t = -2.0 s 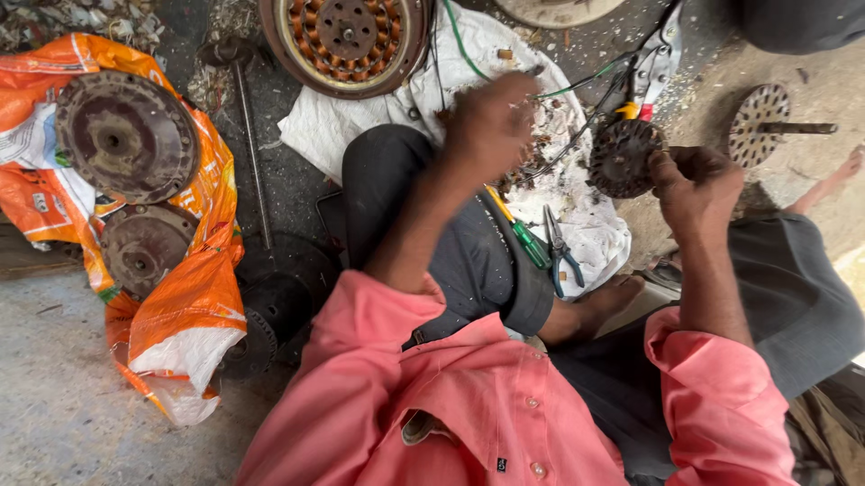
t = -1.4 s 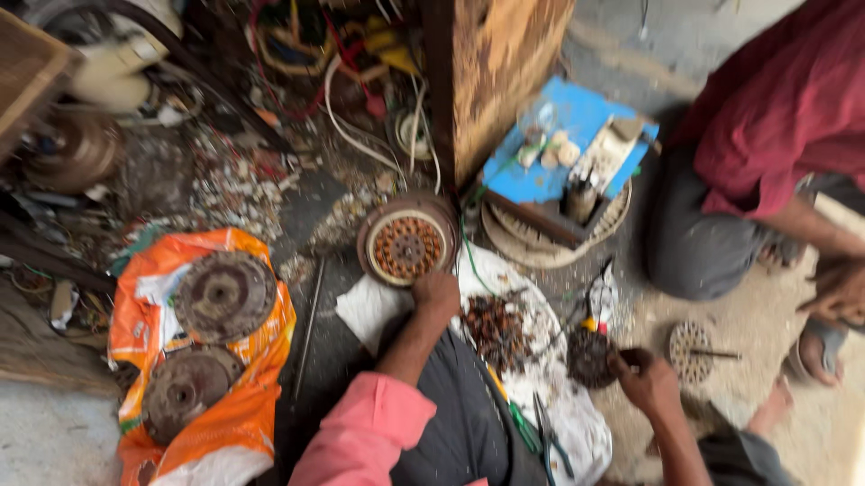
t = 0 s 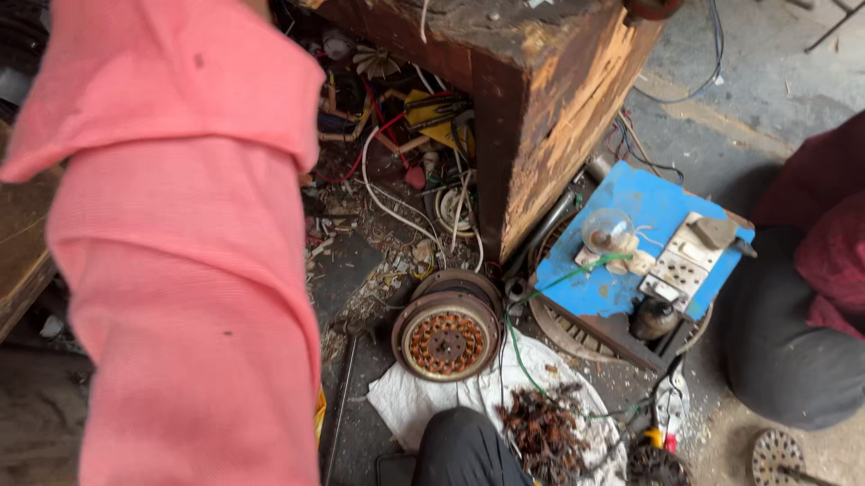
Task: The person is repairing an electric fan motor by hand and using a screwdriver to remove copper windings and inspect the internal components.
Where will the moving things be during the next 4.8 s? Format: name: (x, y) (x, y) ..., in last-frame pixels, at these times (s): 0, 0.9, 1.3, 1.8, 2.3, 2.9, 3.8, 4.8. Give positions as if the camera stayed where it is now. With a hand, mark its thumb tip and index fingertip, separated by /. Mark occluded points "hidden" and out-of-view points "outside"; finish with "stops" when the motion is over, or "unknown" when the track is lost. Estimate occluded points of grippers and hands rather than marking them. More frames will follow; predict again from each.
blue-handled screwdriver: hidden hidden (628, 418) (639, 433) (648, 437) (650, 438) (636, 421) (636, 431)
left hand: (330, 124)/(323, 120) (455, 214)/(444, 207) (614, 430)/(616, 412) (640, 438)/(639, 429) (642, 446)/(645, 435) (634, 435)/(649, 435) (633, 423)/(634, 418) (631, 436)/(637, 430)

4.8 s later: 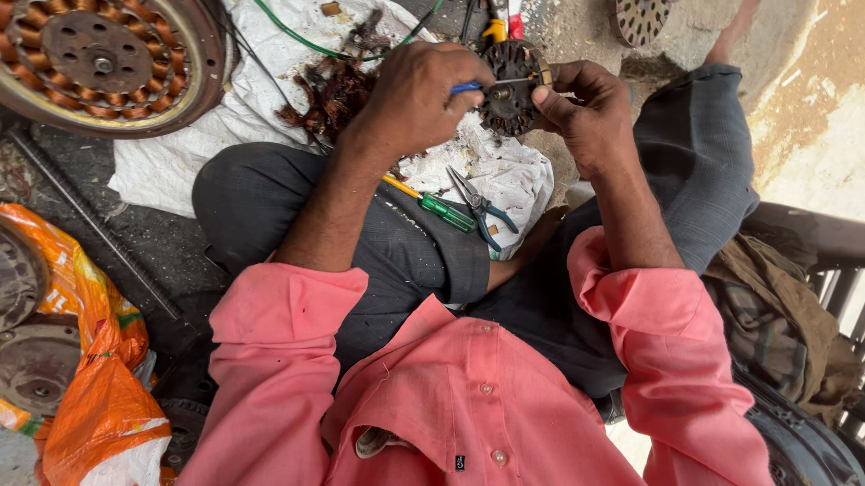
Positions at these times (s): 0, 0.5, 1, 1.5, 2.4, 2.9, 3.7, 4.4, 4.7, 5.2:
blue-handled screwdriver: (484, 85) (471, 85) (467, 81) (472, 71) (473, 78) (487, 76) (479, 80) (490, 95) (495, 87) (480, 71)
left hand: (479, 95)/(484, 83) (466, 87)/(466, 79) (464, 84)/(467, 75) (467, 76)/(471, 64) (468, 83)/(471, 71) (486, 80)/(485, 81) (470, 87)/(473, 73) (485, 102)/(483, 96) (485, 90)/(478, 96) (484, 83)/(475, 80)
right hand: (539, 90)/(542, 81) (539, 88)/(541, 78) (539, 92)/(542, 83) (540, 90)/(544, 75) (540, 90)/(543, 82) (546, 87)/(547, 65) (545, 85)/(544, 79) (553, 85)/(548, 68) (549, 88)/(551, 61) (552, 88)/(567, 51)

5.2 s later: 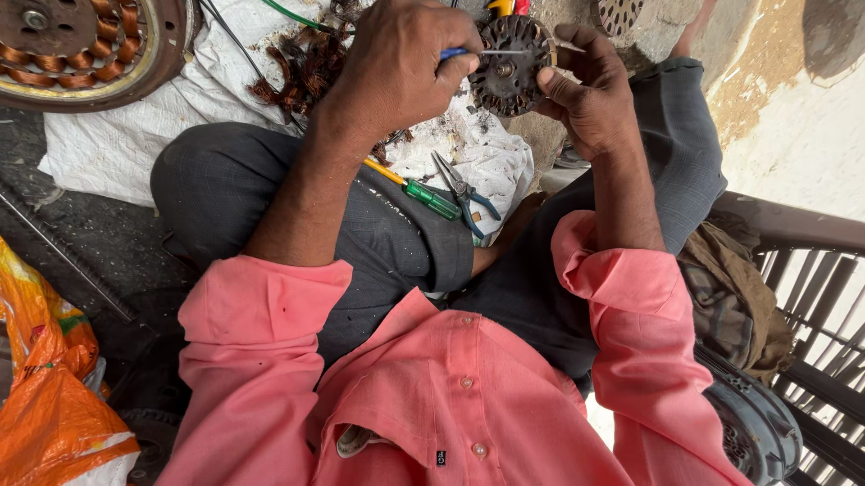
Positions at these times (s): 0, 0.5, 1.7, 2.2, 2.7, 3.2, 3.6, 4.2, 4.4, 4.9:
dark slotted stator core: (511, 65) (515, 69) (514, 68) (513, 68) (512, 66) (510, 71) (526, 70) (516, 59) (514, 54) (527, 76)
blue-handled screwdriver: (476, 53) (494, 66) (500, 70) (500, 67) (520, 77) (483, 41) (518, 69) (553, 97) (555, 110) (519, 36)
left hand: (479, 65)/(470, 62) (488, 73)/(483, 69) (493, 81)/(494, 72) (493, 73)/(491, 66) (500, 84)/(504, 81) (478, 52)/(483, 37) (535, 62)/(525, 58) (525, 91)/(531, 66) (522, 95)/(526, 70) (526, 48)/(524, 26)
right hand: (545, 74)/(558, 36) (561, 63)/(549, 70) (563, 62)/(557, 75) (559, 62)/(554, 77) (560, 61)/(552, 68) (564, 63)/(555, 76) (560, 61)/(552, 73) (571, 57)/(556, 60) (570, 55)/(559, 60) (574, 51)/(554, 37)

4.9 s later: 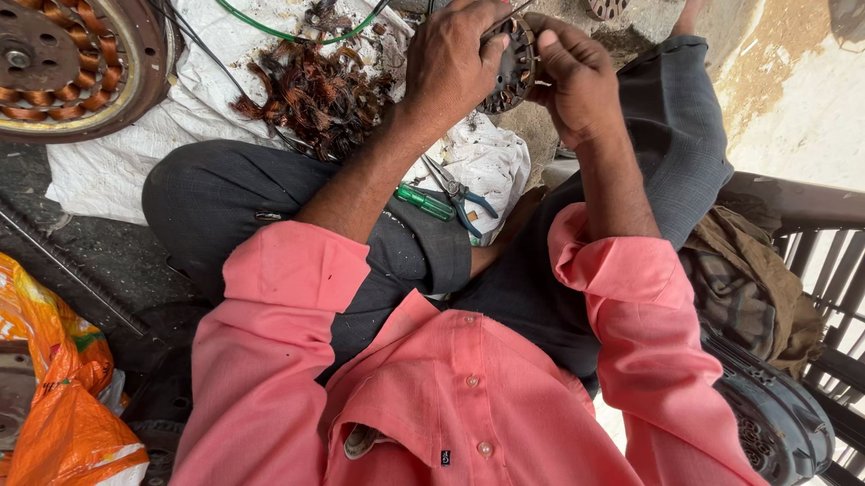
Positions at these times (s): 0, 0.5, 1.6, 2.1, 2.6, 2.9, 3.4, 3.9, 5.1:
dark slotted stator core: (506, 65) (505, 72) (519, 79) (503, 71) (500, 60) (499, 63) (500, 61) (503, 63) (515, 66)
blue-handled screwdriver: (493, 26) (506, 50) (525, 68) (516, 20) (493, 32) (494, 42) (502, 57) (510, 42) (521, 49)
left hand: (501, 37)/(497, 15) (510, 42)/(503, 38) (514, 59)/(516, 49) (511, 46)/(508, 35) (480, 39)/(499, 29) (479, 44)/(496, 37) (479, 49)/(492, 51) (481, 49)/(508, 34) (503, 45)/(494, 59)
right hand: (549, 35)/(529, 23) (532, 53)/(525, 46) (539, 50)/(533, 46) (527, 38)/(517, 38) (549, 37)/(536, 40) (550, 40)/(538, 44) (549, 39)/(537, 41) (551, 38)/(537, 41) (548, 38)/(539, 50)

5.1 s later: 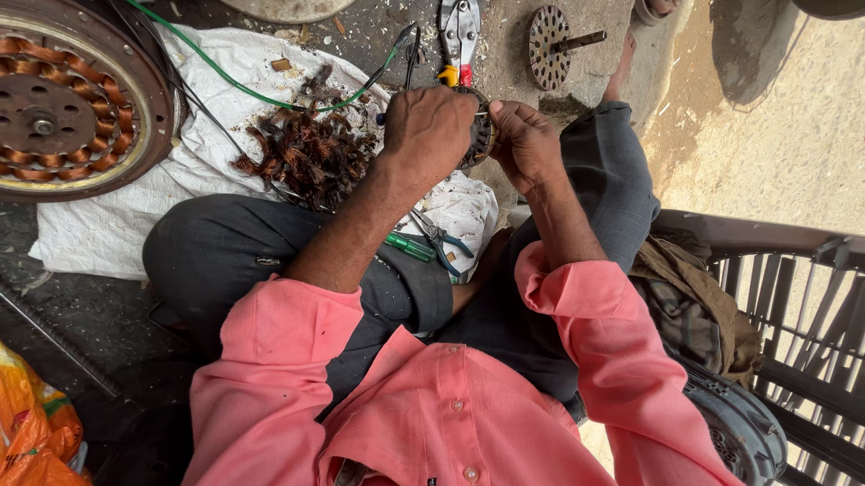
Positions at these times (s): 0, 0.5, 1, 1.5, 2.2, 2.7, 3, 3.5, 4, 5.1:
dark slotted stator core: (473, 128) (480, 137) (473, 140) (452, 119) (478, 132) (465, 138) (466, 133) (464, 133) (464, 133) (467, 125)
blue-handled screwdriver: (477, 115) (480, 108) (483, 101) (497, 146) (491, 119) (481, 94) (474, 77) (458, 70) (441, 63) (474, 84)
left hand: (461, 112)/(455, 123) (472, 112)/(461, 122) (471, 117)/(463, 113) (474, 143)/(475, 137) (483, 130)/(473, 122) (461, 87)/(450, 92) (464, 86)/(459, 86) (462, 107)/(452, 105) (437, 80)/(436, 72) (471, 107)/(457, 99)
right hand: (499, 105)/(493, 115) (501, 107)/(490, 117) (495, 109)/(490, 105) (495, 115)/(488, 113) (500, 114)/(495, 108) (498, 119)/(493, 109) (497, 115)/(496, 105) (494, 115)/(492, 112) (485, 124)/(479, 116) (484, 127)/(481, 101)

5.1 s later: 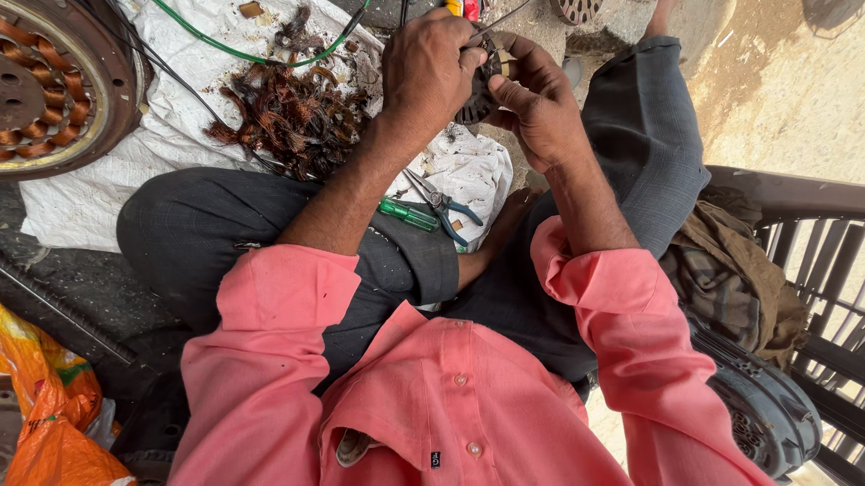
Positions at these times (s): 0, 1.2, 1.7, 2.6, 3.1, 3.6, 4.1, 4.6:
dark slotted stator core: (476, 78) (474, 76) (476, 73) (467, 74) (470, 76) (476, 72) (483, 83) (479, 99)
blue-handled screwdriver: (485, 28) (469, 34) (470, 59) (414, 69) (448, 52) (452, 33) (483, 42) hidden
left hand: (481, 57)/(465, 47) (459, 50)/(454, 39) (433, 66)/(439, 60) (396, 70)/(400, 70) (419, 67)/(424, 59) (467, 50)/(459, 18) (479, 54)/(467, 52) (488, 45)/(473, 51)
right hand: (495, 81)/(492, 49) (489, 92)/(496, 57) (487, 87)/(489, 59) (486, 86)/(488, 59) (486, 92)/(490, 54) (492, 75)/(489, 51) (478, 89)/(488, 58) (486, 84)/(488, 56)

